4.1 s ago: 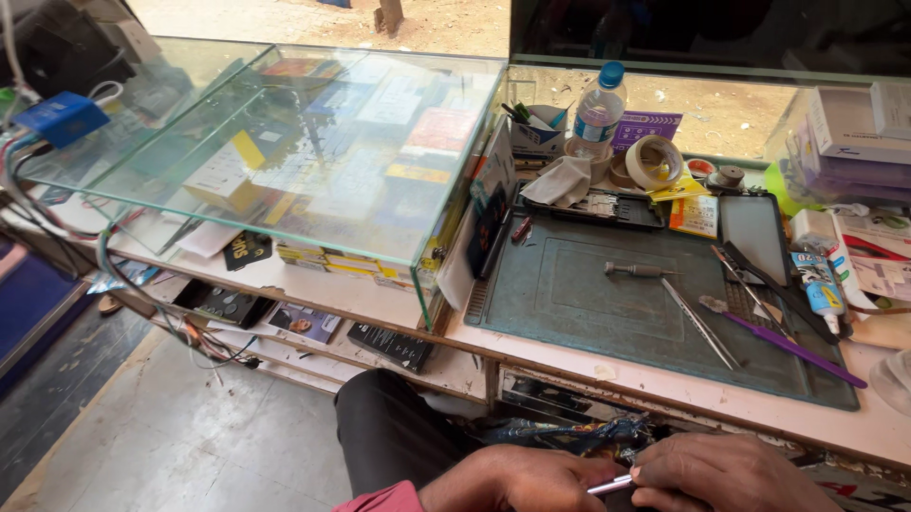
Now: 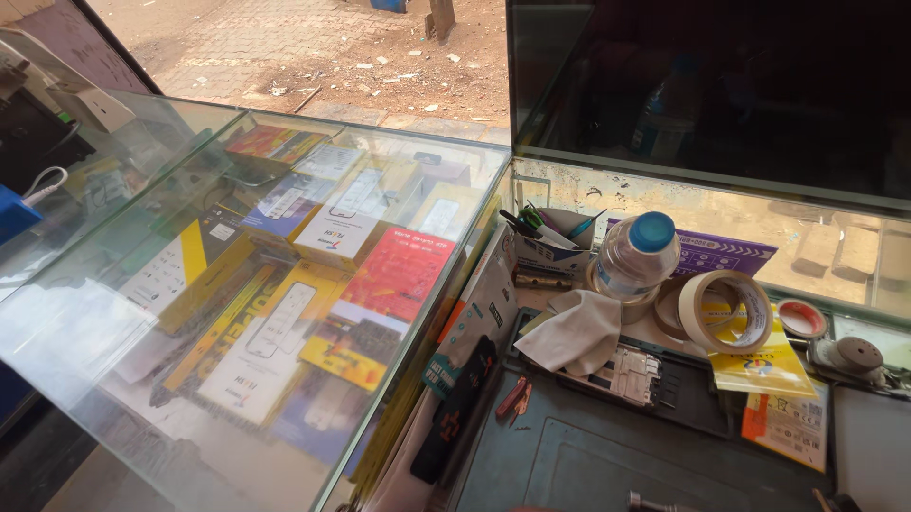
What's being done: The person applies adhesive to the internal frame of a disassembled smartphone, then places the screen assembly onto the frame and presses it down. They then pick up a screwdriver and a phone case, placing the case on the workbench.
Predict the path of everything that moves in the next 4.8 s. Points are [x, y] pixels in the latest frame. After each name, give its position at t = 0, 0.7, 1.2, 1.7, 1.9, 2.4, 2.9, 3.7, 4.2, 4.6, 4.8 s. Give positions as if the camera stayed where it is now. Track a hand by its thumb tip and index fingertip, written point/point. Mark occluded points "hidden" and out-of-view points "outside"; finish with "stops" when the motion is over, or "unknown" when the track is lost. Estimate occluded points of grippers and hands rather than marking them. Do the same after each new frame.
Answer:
smartphone with blue back: hidden [634, 506] outside outside outside outside outside outside outside outside outside
left hand: outside outside/[656, 499] outside outside outside outside outside outside outside outside outside

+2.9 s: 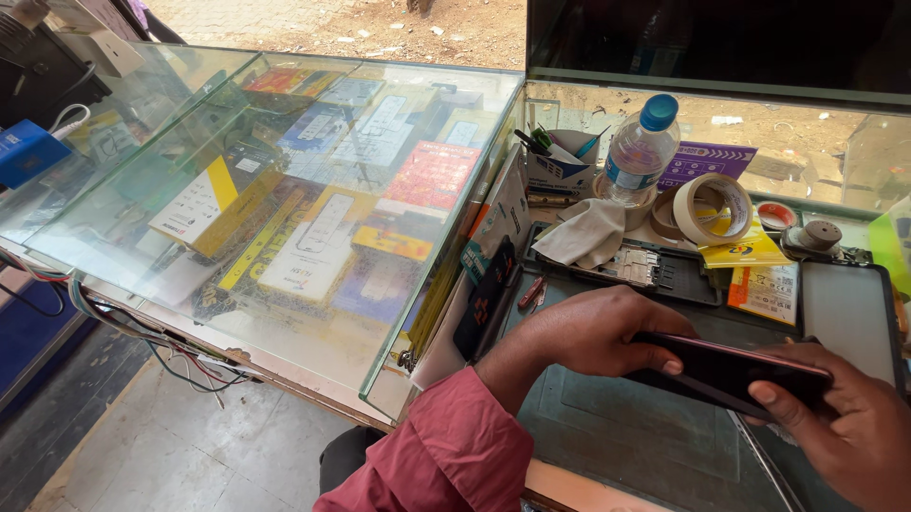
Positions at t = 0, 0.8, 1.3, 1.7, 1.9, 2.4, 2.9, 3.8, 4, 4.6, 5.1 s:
smartphone with blue back: [712, 373] [726, 376] [735, 389] [713, 409] [706, 420] [709, 431] [692, 434] hidden hidden outside outside
left hand: [680, 373]/[701, 345] [674, 418]/[693, 337] [690, 433]/[701, 351] [664, 442]/[707, 375] [656, 450]/[696, 391] [679, 460]/[708, 392] [673, 457]/[694, 419] outside outside outside outside/[770, 506]
right hand: [767, 389]/[764, 361] [764, 361]/[744, 342] [790, 375]/[751, 346] [719, 454]/[727, 377] [733, 442]/[723, 384] [758, 467]/[732, 389] [757, 461]/[718, 414] outside outside outside outside

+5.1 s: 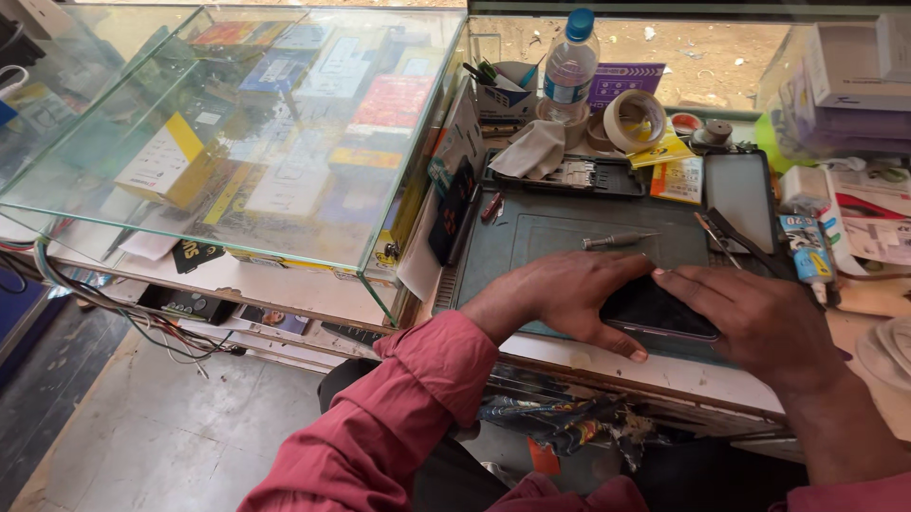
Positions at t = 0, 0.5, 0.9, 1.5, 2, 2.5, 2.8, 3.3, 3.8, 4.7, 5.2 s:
smartphone with blue back: [655, 309] [637, 341] [635, 351] [577, 318] [693, 336] [587, 272] [585, 273] [582, 269] stops
translucent phone case with black rim: [740, 199] [740, 199] [740, 199] [740, 199] [740, 199] [740, 199] [740, 199] [740, 199] [740, 199] [740, 199] [746, 159]
bunch of tools (tweezers, black tools, purple brush): [737, 249] [737, 249] [737, 249] [737, 249] [737, 249] [746, 224] [730, 215] [739, 255] [693, 254] [778, 266] [771, 257]
left hand: [632, 347]/[652, 273] [613, 378]/[619, 317] [601, 392]/[617, 330] [575, 371]/[553, 303] [684, 376]/[650, 308] [588, 264]/[569, 251] [584, 264]/[565, 254] [578, 262]/[565, 253] stops
right hand: [701, 315]/[660, 272] [700, 349]/[650, 308] [694, 353]/[658, 321] [648, 321]/[649, 283] [721, 338]/[706, 326] [730, 238]/[755, 213] [731, 236]/[739, 221] [735, 287]/[753, 257] [676, 280]/[697, 270] [775, 268]/[800, 254] [721, 228]/[735, 223]

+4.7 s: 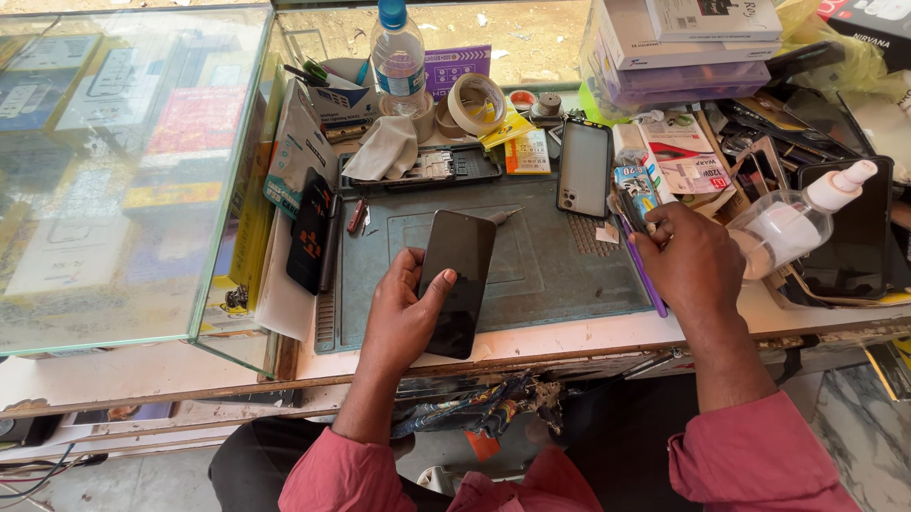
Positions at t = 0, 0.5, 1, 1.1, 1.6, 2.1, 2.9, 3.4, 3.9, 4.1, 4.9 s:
smartphone with blue back: [457, 282] [457, 282] [442, 274] [431, 267] [475, 265] [607, 258] [523, 273] [493, 274] [479, 273] [476, 273] [496, 279]
translucent phone case with black rim: [585, 168] [579, 162] [583, 199] [551, 246] [554, 259] [537, 270] [454, 265] [490, 274] [481, 273] [477, 273] [497, 280]
bunch of tools (tweezers, black tools, purple brush): [636, 245] [629, 240] [618, 233] stops
left hand: [452, 271]/[441, 266] [452, 272]/[441, 268] [434, 265]/[425, 258] [422, 263]/[416, 257] [481, 266]/[466, 247] [539, 284]/[513, 264] [451, 296]/[442, 231] [446, 275]/[450, 247] [457, 297]/[446, 244] [456, 288]/[452, 254] [459, 291]/[459, 261]
right hand: [636, 240]/[653, 223] [585, 210]/[596, 203] [579, 233]/[590, 225] [535, 276]/[538, 254] [485, 355]/[508, 239] [633, 294]/[568, 250] [546, 320]/[531, 234] [515, 325]/[485, 235] [495, 327]/[480, 228] [489, 323]/[486, 229] [565, 269]/[547, 254]

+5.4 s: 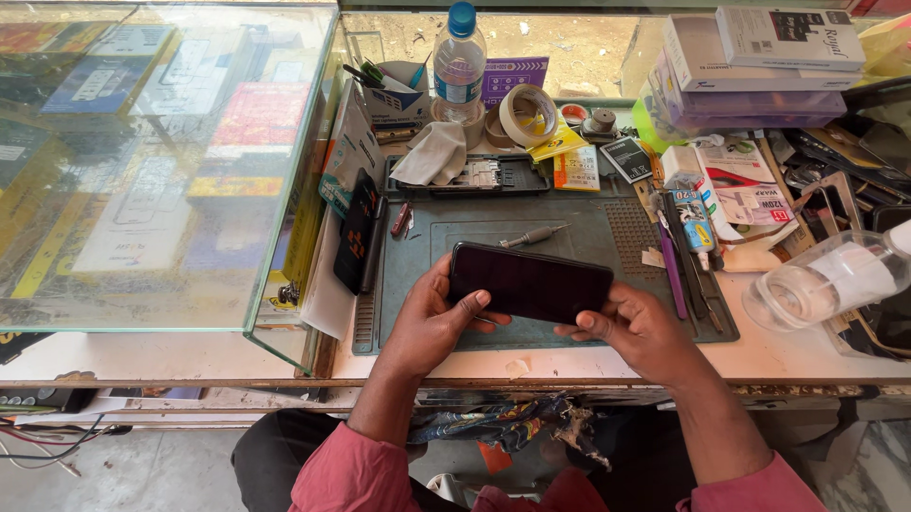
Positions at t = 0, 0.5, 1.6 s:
smartphone with blue back: [531, 284] [538, 299] [534, 304]
translucent phone case with black rim: [531, 284] [538, 299] [534, 304]
left hand: [486, 293]/[487, 261] [507, 324]/[486, 237] [478, 272]/[488, 248]
right hand: [580, 318]/[578, 314] [607, 314]/[586, 288] [567, 346]/[565, 260]

